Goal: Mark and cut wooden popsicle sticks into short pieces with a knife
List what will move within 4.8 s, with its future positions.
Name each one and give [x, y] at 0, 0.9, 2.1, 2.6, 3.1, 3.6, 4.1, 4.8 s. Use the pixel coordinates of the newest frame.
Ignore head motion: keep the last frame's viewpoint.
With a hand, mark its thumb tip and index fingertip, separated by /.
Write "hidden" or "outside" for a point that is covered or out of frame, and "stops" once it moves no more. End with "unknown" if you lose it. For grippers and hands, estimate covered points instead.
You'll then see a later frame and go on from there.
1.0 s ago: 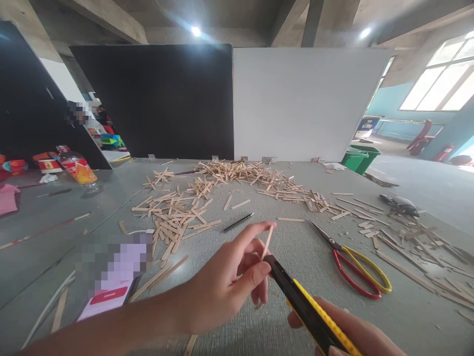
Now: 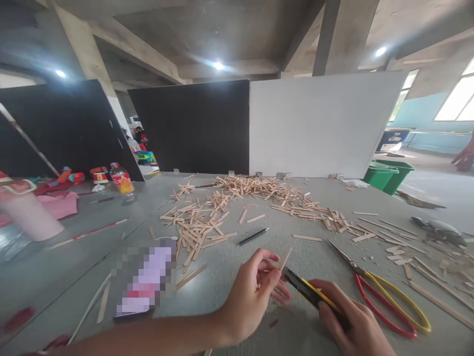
yellow and black utility knife: [315, 296] [310, 298] [307, 301] [308, 302] [306, 301] [308, 303] [305, 304] [304, 302]
wooden popsicle stick: [284, 265] [273, 278] [270, 277] [269, 277] [268, 278] [269, 282] [267, 283] [267, 277]
left hand: [284, 267]/[282, 265] [272, 273]/[282, 273] [271, 278]/[279, 275] [270, 278]/[273, 263] [270, 283]/[271, 261] [271, 288]/[275, 264] [270, 288]/[272, 267] [268, 286]/[270, 265]
right hand: [316, 302]/[305, 289] [314, 305]/[305, 295] [311, 303]/[300, 295] [311, 306]/[300, 294] [311, 310]/[301, 297] stops

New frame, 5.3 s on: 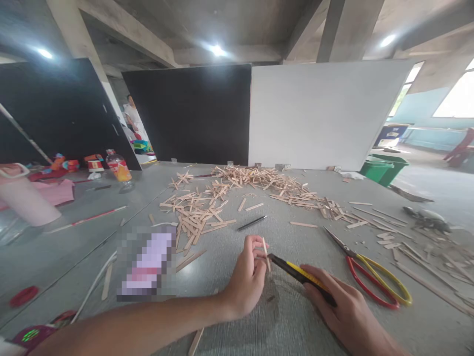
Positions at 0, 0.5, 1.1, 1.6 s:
left hand: [262, 257]/[266, 247] [266, 255]/[269, 248] [275, 258]/[271, 246] [275, 258]/[273, 249]

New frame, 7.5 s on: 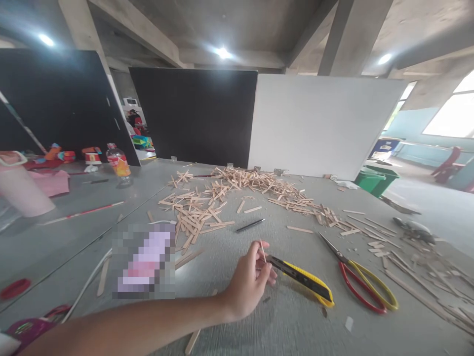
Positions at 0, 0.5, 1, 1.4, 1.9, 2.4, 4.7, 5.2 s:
yellow and black utility knife: [300, 278] [296, 277] [301, 263] [304, 270] [296, 271] [299, 271] hidden [321, 278]
wooden popsicle stick: [264, 257] [263, 253] [267, 254] [270, 260] [265, 257] [268, 257] [281, 269] [279, 268]
left hand: [275, 263]/[271, 251] [271, 258]/[270, 245] [273, 264]/[268, 243] [279, 282]/[268, 246] [278, 276]/[267, 246] [278, 273]/[273, 246] [274, 282]/[270, 295] [274, 278]/[270, 291]

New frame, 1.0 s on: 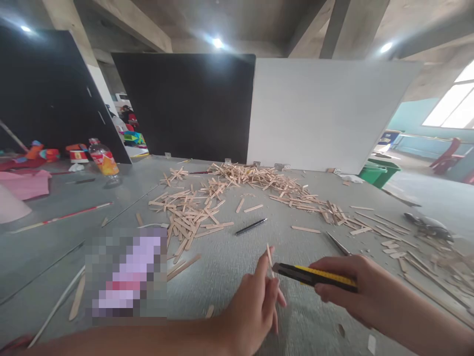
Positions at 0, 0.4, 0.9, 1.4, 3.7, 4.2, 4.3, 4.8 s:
yellow and black utility knife: [315, 278] [319, 286] [310, 288] [314, 288] hidden [344, 300] [342, 298] [337, 294]
wooden popsicle stick: [271, 264] [275, 272] [269, 268] [274, 268] [289, 283] [286, 282] [289, 280] [290, 279]
left hand: [280, 279]/[272, 250] [288, 300]/[272, 253] [286, 293]/[271, 253] [287, 290]/[278, 254] [282, 300]/[278, 317] [281, 295]/[277, 311] stops
right hand: [307, 285]/[308, 289] [307, 300]/[306, 303] [306, 297]/[305, 305] [310, 296]/[306, 301] unknown

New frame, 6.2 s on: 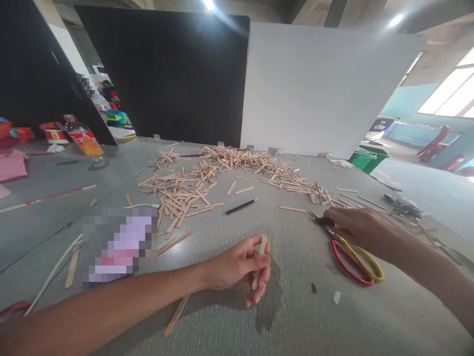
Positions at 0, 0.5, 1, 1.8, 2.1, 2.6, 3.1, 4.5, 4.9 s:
yellow and black utility knife: [337, 223] [310, 242] [296, 257] [294, 278] [289, 281] [287, 284] stops
wooden popsicle stick: [259, 262] [259, 250] [258, 252] [269, 262] [267, 265] [269, 264] [271, 263] [270, 271] [266, 270]
left hand: [273, 257]/[266, 256] [272, 251]/[270, 248] [273, 254]/[272, 245] [284, 274]/[288, 270] [282, 276]/[286, 271] [286, 283]/[292, 284] [287, 282]/[291, 285] [286, 283]/[280, 281] [282, 279]/[276, 275]
right hand: [323, 230]/[326, 237] [297, 239]/[306, 251] [285, 252]/[284, 258] [290, 283]/[271, 262] [289, 288]/[266, 263] [283, 290]/[258, 270] [281, 287]/[261, 274] [277, 291]/[259, 280] [277, 288]/[266, 291]

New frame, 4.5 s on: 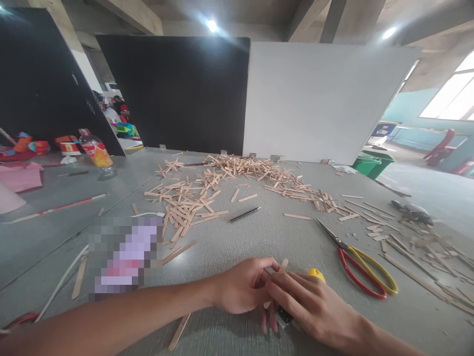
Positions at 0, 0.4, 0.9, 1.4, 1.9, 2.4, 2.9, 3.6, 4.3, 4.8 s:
yellow and black utility knife: [298, 297] [296, 295] [305, 287] [300, 288] [300, 288] stops
wooden popsicle stick: [277, 279] [273, 278] [268, 260] [265, 252] [270, 257] [277, 264] [277, 270] stops
left hand: [293, 291]/[288, 289] [289, 287]/[283, 283] [280, 263]/[275, 263] [271, 254]/[268, 267] [268, 251]/[263, 275] [285, 271]/[287, 280] [287, 276]/[293, 280] [286, 276]/[292, 286] [283, 273]/[293, 286] [286, 276]/[293, 287]
right hand: [284, 300]/[265, 288] [284, 297]/[272, 300] [296, 284]/[278, 280] [301, 287]/[278, 280] [301, 288]/[279, 281] [298, 285]/[278, 269] [301, 283]/[284, 282] [296, 284]/[281, 278] [301, 284]/[283, 281] [299, 282]/[280, 271]

